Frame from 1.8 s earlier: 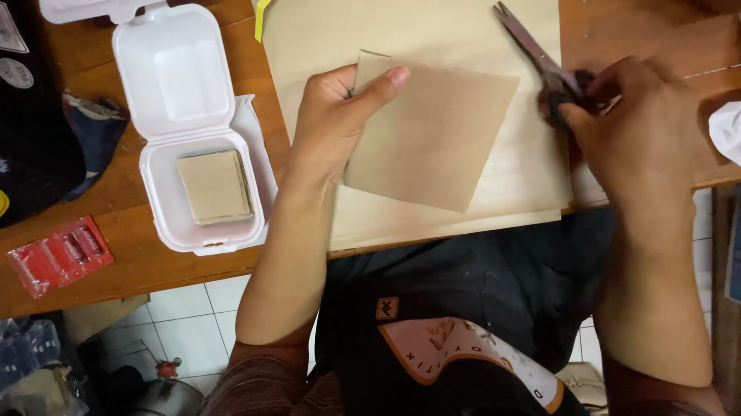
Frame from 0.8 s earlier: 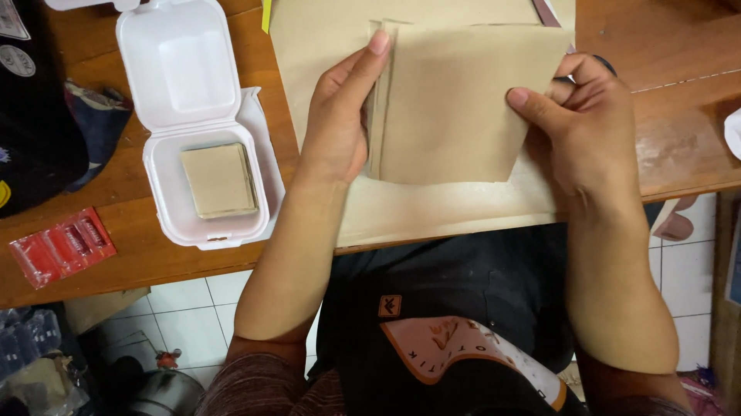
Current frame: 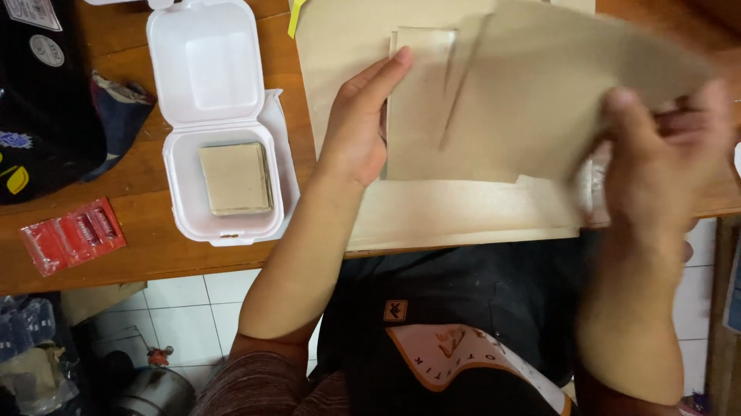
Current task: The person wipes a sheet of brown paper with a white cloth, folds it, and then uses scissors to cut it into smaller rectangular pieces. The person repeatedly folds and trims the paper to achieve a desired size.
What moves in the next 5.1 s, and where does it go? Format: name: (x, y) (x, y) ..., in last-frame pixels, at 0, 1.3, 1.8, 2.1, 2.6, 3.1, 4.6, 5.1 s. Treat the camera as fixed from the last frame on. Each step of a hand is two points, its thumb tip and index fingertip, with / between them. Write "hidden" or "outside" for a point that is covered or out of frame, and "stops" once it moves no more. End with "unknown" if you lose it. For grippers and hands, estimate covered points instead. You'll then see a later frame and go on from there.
stack of brown paper sheets: (515, 98) (510, 102) (513, 113) (516, 107) (498, 81) (488, 75) (448, 115) (427, 114)
left hand: (408, 56)/(418, 57) (415, 131)/(425, 93) (435, 126)/(442, 107) (447, 118)/(465, 88) (461, 95)/(457, 76) (435, 73)/(434, 98) (467, 87)/(481, 52) (404, 57)/(466, 63)
right hand: (616, 93)/(655, 97) (550, 143)/(569, 89) (546, 114)/(558, 102) (551, 115)/(569, 99) (532, 90)/(539, 77) (550, 88)/(556, 75) (441, 137)/(484, 60) (421, 163)/(419, 158)

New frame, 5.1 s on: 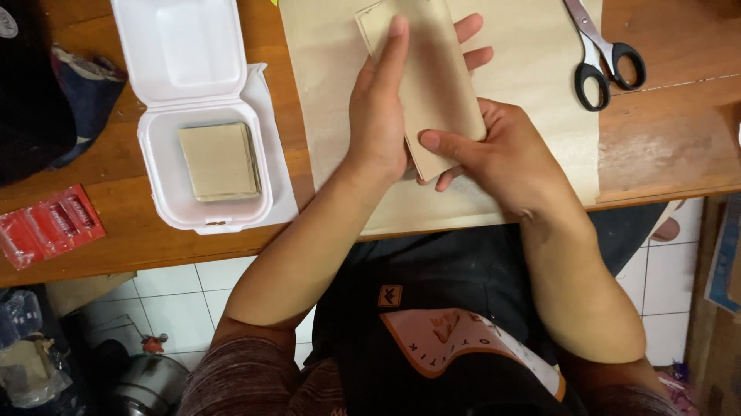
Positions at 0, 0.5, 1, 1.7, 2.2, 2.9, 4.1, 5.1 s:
stack of brown paper sheets: (426, 83) (424, 94) (417, 89) (420, 89) (428, 90) (469, 87) (499, 154) (497, 88)
left hand: (401, 16)/(469, 26) (416, 23)/(414, 4) (367, 7)/(439, 12) (430, 28)/(450, 21) (448, 43)/(457, 26) (381, 15)/(424, 5) (493, 145)/(481, 154) (512, 44)/(528, 47)
right hand: (419, 138)/(417, 133) (415, 153)/(417, 146) (499, 88)/(448, 115) (448, 116)/(437, 125) (467, 112)/(457, 130) (504, 89)/(505, 121) (506, 159)/(501, 162) (510, 138)/(504, 159)

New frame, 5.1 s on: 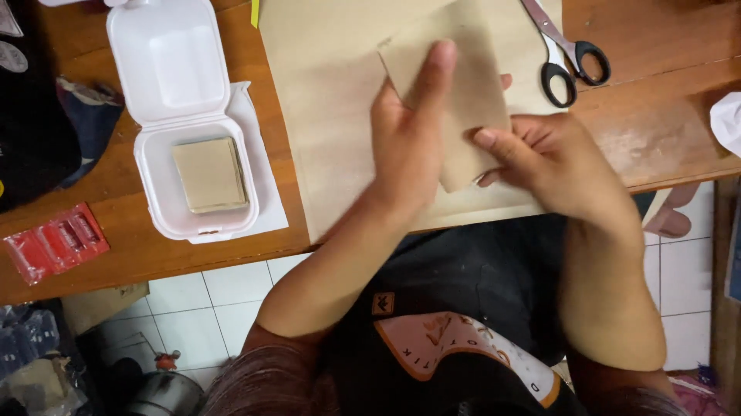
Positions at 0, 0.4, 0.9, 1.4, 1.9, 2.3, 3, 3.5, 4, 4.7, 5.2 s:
stack of brown paper sheets: (454, 92) (440, 96) (412, 68) (405, 30) (364, 13) (366, 21) (420, 10) (428, 17) (432, 21) (419, 20) (432, 22)
black-handled scissors: (553, 37) (553, 37) (553, 37) (557, 39) (521, 117) (485, 152) (516, 105) (514, 92) (510, 85) (491, 93) (500, 81)
left hand: (448, 52)/(475, 53) (427, 38)/(440, 42) (382, 8)/(406, 12) (390, 12)/(401, 1) outside/(367, 12) outside (439, 21)/(442, 15) (437, 15)/(438, 2) (448, 23)/outside (425, 5)/(424, 20) (443, 15)/(448, 10)
right hand: (477, 139)/(474, 159) (483, 156)/(464, 172) (469, 94)/(479, 98) (566, 89)/(590, 63) (530, 181)/(524, 193) (537, 206)/(506, 212) (570, 171)/(503, 176) (573, 153)/(506, 170) (563, 144)/(503, 166) (521, 157)/(498, 161) (524, 145)/(506, 152)

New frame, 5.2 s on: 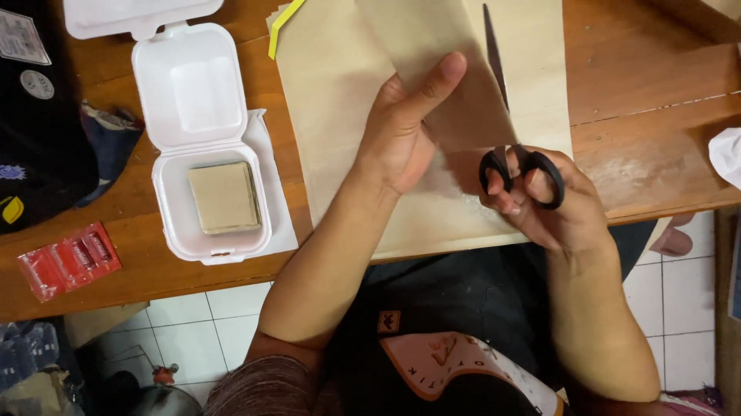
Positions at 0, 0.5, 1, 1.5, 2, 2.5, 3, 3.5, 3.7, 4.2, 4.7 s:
stack of brown paper sheets: (446, 69) (449, 75) (452, 90) (442, 85) (436, 105) (442, 109) (440, 113) (442, 101) (446, 104) (446, 103) (449, 91)
black-handled scissors: (509, 121) (511, 125) (509, 126) (504, 112) (489, 126) (492, 117) (489, 111) (549, 77) (543, 77) (526, 77) (526, 77)
left hand: (457, 65)/(461, 57) (465, 78)/(468, 72) (461, 71)/(461, 64) (465, 72)/(474, 58) (435, 48)/(439, 29) (443, 57)/(445, 42) (446, 58)/(450, 48) (446, 55)/(470, 57) (424, 42)/(464, 50) (395, 43)/(448, 42) (375, 49)/(410, 35)
right hand: (533, 183)/(515, 187) (532, 178)/(516, 184) (532, 184)/(522, 191) (537, 170)/(518, 167) (513, 182)/(517, 197) (515, 176)/(517, 188) (510, 164)/(509, 176) (545, 111)/(555, 105) (553, 117)/(573, 113) (548, 101)/(556, 96) (513, 111)/(521, 109)

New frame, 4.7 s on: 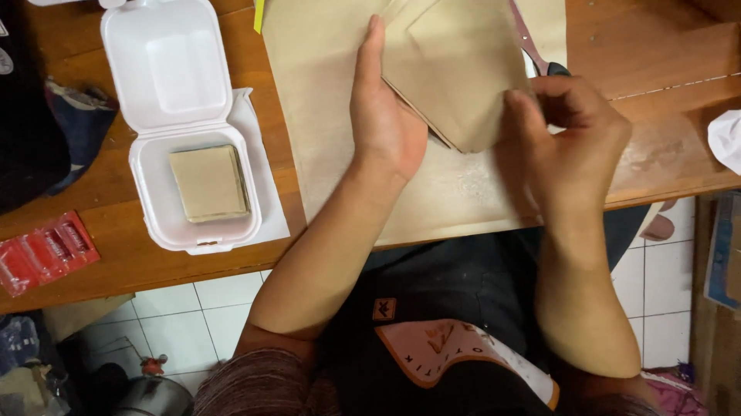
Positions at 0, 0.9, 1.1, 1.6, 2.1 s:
stack of brown paper sheets: (452, 69) (444, 94) (442, 101) (437, 66) (434, 81)
left hand: (374, 21)/(411, 7) (348, 35)/(376, 22) (335, 23)/(369, 2) (390, 34)/(436, 7) (431, 28)/(468, 26)
right hand: (517, 93)/(525, 90) (491, 124)/(522, 86) (490, 142)/(505, 122) (477, 106)/(475, 102) (436, 156)/(469, 102)

